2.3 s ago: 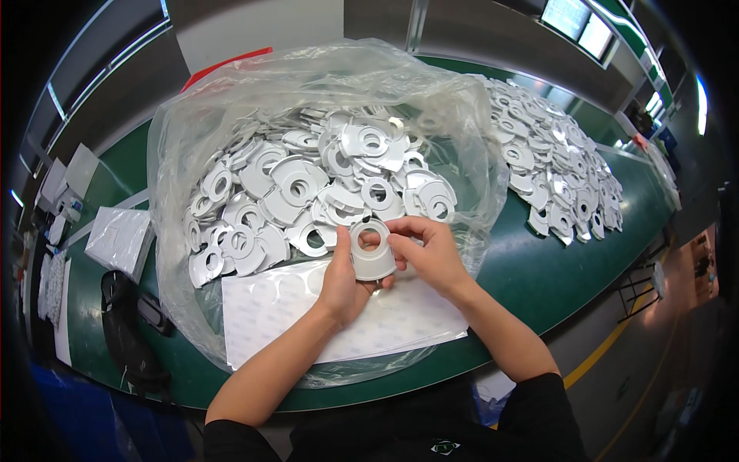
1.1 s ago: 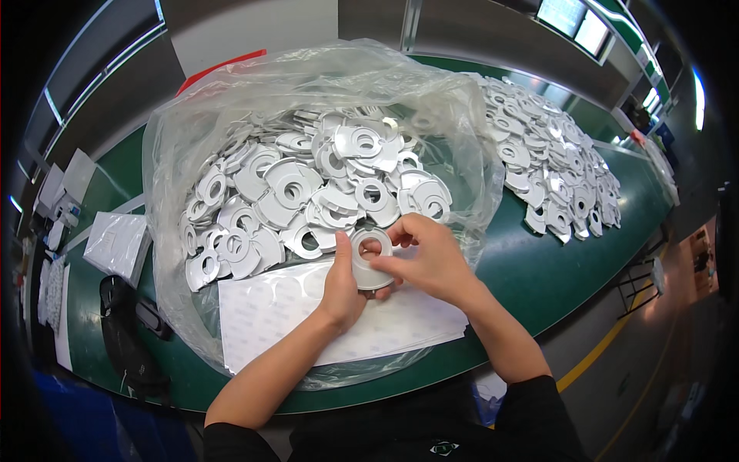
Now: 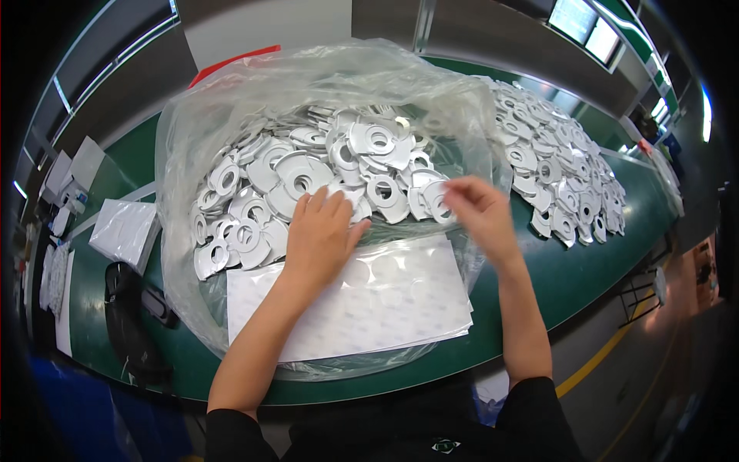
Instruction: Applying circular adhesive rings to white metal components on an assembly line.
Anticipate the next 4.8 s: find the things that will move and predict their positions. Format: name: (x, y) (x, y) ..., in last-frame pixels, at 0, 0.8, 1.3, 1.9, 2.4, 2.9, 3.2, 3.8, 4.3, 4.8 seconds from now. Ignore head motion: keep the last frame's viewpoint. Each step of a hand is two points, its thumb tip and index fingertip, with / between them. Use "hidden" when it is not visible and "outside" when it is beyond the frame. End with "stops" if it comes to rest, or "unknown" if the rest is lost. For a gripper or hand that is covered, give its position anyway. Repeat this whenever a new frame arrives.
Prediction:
white metal component: (346, 199) (350, 215) (353, 235) (369, 242) (371, 242) (369, 242) (369, 243) (369, 243) (373, 248) (381, 253)
clear adhesive ring: hidden hidden hidden (386, 230) (371, 231) (369, 231) (369, 231) (367, 231) (372, 236) (382, 243)
left hand: (355, 223)/(351, 202) (367, 220)/(356, 203) (329, 210)/(367, 215) (337, 212)/(389, 222) (339, 213)/(385, 231) (339, 213)/(383, 232) (336, 212)/(384, 232) (371, 234)/(379, 231) (378, 240)/(385, 227) (350, 222)/(382, 214)
right hand: (461, 194)/(458, 185) (395, 275)/(399, 252) (398, 274)/(399, 258) (405, 226)/(417, 216) (388, 230)/(398, 220) (387, 232)/(397, 223) (386, 233)/(396, 225) (401, 241)/(393, 223) (394, 236)/(384, 226) (392, 231)/(400, 239)

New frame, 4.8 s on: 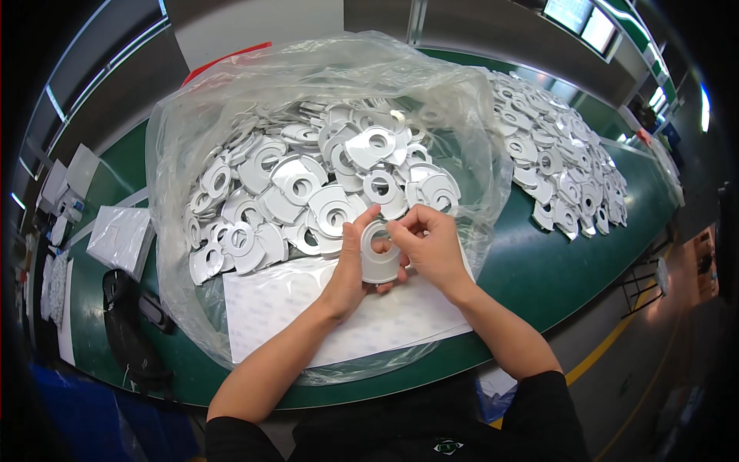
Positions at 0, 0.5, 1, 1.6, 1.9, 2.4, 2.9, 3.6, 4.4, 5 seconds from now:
white metal component: (379, 252) (376, 251) (394, 226) hidden hidden hidden hidden hidden hidden hidden
white metal component: (436, 193) (436, 193) (436, 193) (430, 190) (341, 177) (362, 221) (364, 223) (368, 230) stops
clear adhesive ring: (380, 240) (378, 238) (400, 207) hidden hidden hidden hidden hidden hidden hidden
left hand: (345, 220)/(380, 210) (334, 209)/(377, 211) (350, 211)/(388, 212) (381, 230)/(401, 235) (393, 240)/(408, 244) (321, 203)/(391, 219) (341, 206)/(379, 200) (340, 206)/(383, 214) (336, 209)/(385, 225) (339, 210)/(388, 227)
right hand: (390, 228)/(399, 236) (390, 245)/(399, 241) (427, 198)/(425, 206) (425, 210)/(445, 160) (354, 187)/(346, 129) (391, 242)/(362, 195) (423, 323)/(419, 303) (425, 328)/(425, 320) (392, 224)/(392, 225) (389, 227)/(390, 230)

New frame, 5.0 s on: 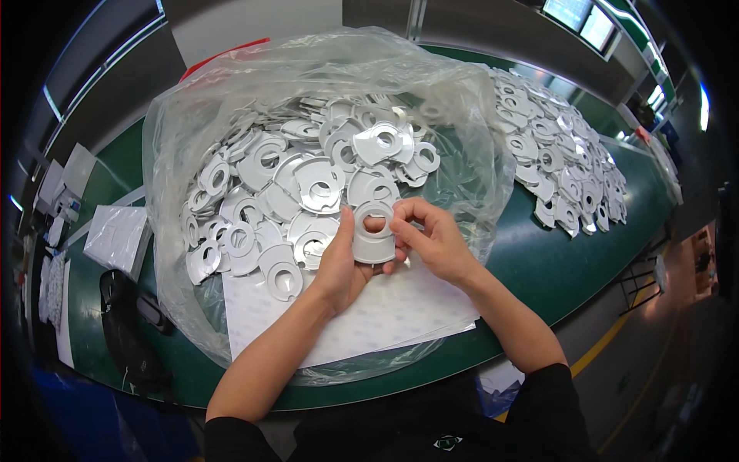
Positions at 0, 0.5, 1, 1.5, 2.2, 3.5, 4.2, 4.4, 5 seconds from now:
white metal component: (373, 232) (373, 232) (372, 233) (371, 234) (381, 244) (525, 116) hidden hidden hidden
white metal component: hidden hidden hidden hidden hidden hidden (332, 235) (334, 238) (343, 214)
left hand: (342, 207)/(391, 225) (341, 207)/(389, 227) (335, 206)/(388, 227) (376, 225)/(388, 227) (347, 214)/(402, 240) (363, 199)/(381, 183) (321, 260)/(314, 224) (314, 241)/(306, 225) (300, 197)/(348, 193)
right hand: (393, 224)/(394, 227) (391, 226)/(394, 227) (391, 228)/(394, 229) (392, 225)/(395, 215) (387, 219)/(404, 231) (528, 152)/(520, 147) (375, 282)/(379, 256) (373, 284)/(374, 253) (380, 287)/(381, 267)

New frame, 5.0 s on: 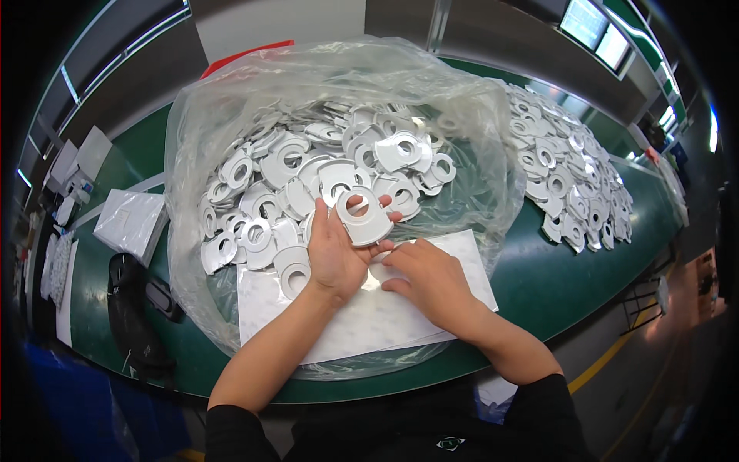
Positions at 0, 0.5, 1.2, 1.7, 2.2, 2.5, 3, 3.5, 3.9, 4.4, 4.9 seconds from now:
white metal component: (363, 216) (376, 227) (384, 233) (383, 233) (384, 234) (380, 235) (386, 240) (396, 247) (395, 247) (392, 249) hidden
clear adhesive ring: hidden (384, 255) (384, 221) (384, 222) (384, 223) (380, 223) (387, 229) (399, 236) (399, 236) (396, 238) hidden
left hand: (322, 197)/(368, 196) (331, 201)/(381, 201) (347, 203)/(390, 204) (348, 203)/(393, 205) (386, 226)/(388, 203) (385, 232)/(387, 205) (387, 239)/(390, 205) (386, 226)/(400, 209) (358, 213)/(397, 211) (362, 206)/(404, 217) (339, 232)/(335, 201)
right hand: (392, 289)/(395, 270) (403, 251)/(405, 236) (404, 224)/(409, 210) (403, 224)/(409, 213) (401, 228)/(407, 217) (407, 234)/(407, 218) (410, 226)/(405, 217) (407, 225)/(415, 233) (399, 246)/(426, 237) (414, 229)/(419, 234) (492, 178)/(485, 166)

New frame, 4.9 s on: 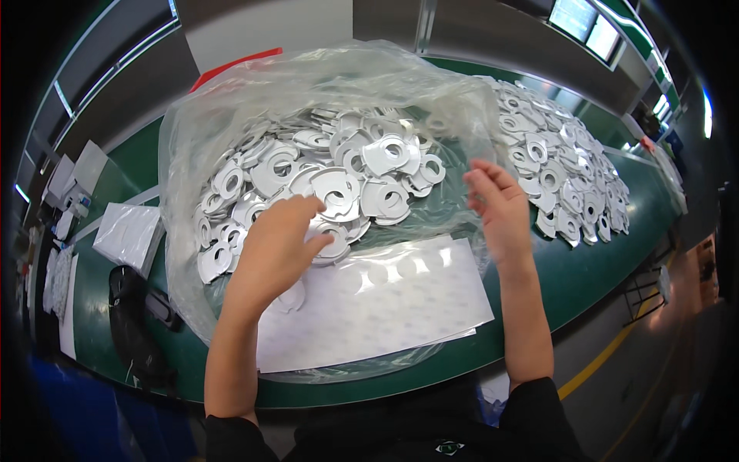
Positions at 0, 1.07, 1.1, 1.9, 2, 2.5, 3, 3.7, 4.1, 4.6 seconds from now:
white metal component: (323, 243) (369, 240) (370, 239) (374, 243) (375, 243) (375, 244) (374, 245) (375, 245) (383, 253) (386, 256)
clear adhesive ring: hidden hidden hidden (375, 233) (375, 233) (374, 233) (374, 234) (373, 234) (383, 241) (388, 244)
left hand: (325, 238)/(319, 208) (342, 216)/(387, 222) (342, 215)/(388, 220) (345, 215)/(391, 232) (345, 216)/(392, 230) (345, 216)/(390, 232) (345, 216)/(392, 232) (342, 216)/(389, 231) (349, 222)/(399, 247) (351, 221)/(402, 252)
right hand: (475, 175)/(468, 164) (396, 340)/(399, 329) (397, 340)/(401, 330) (392, 231)/(393, 234) (392, 231)/(393, 235) (391, 232)/(392, 236) (390, 233)/(391, 237) (393, 231)/(392, 220) (396, 231)/(398, 233) (388, 244)/(413, 240)

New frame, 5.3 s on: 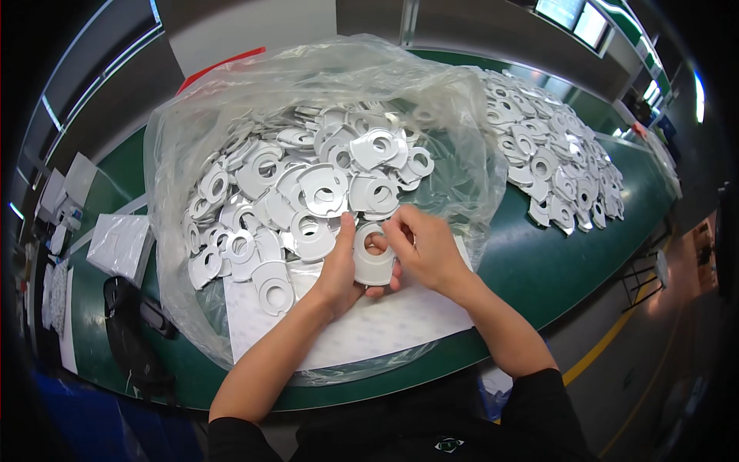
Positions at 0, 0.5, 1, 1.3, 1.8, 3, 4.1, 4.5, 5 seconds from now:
white metal component: (373, 253) (498, 100) hidden hidden hidden hidden hidden hidden hidden
white metal component: (322, 189) (322, 189) (322, 189) (337, 197) (355, 230) (363, 243) (366, 250) (365, 244) (363, 245)
clear adhesive ring: hidden hidden hidden hidden hidden (374, 219) (390, 203) (370, 228) (364, 232)
left hand: (342, 210)/(390, 247) (329, 188)/(338, 184) (338, 240)/(303, 213) (318, 231)/(312, 202) (324, 214)/(366, 218) (321, 215)/(381, 226) (317, 217)/(391, 236) (319, 215)/(386, 231) (323, 215)/(384, 232)
right hand: (388, 229)/(397, 237) (513, 148)/(503, 140) (386, 288)/(385, 271) (384, 313)/(378, 288) (384, 313)/(387, 298) (395, 217)/(402, 212) (410, 206)/(418, 202) (396, 217)/(405, 211) (382, 234)/(392, 226)

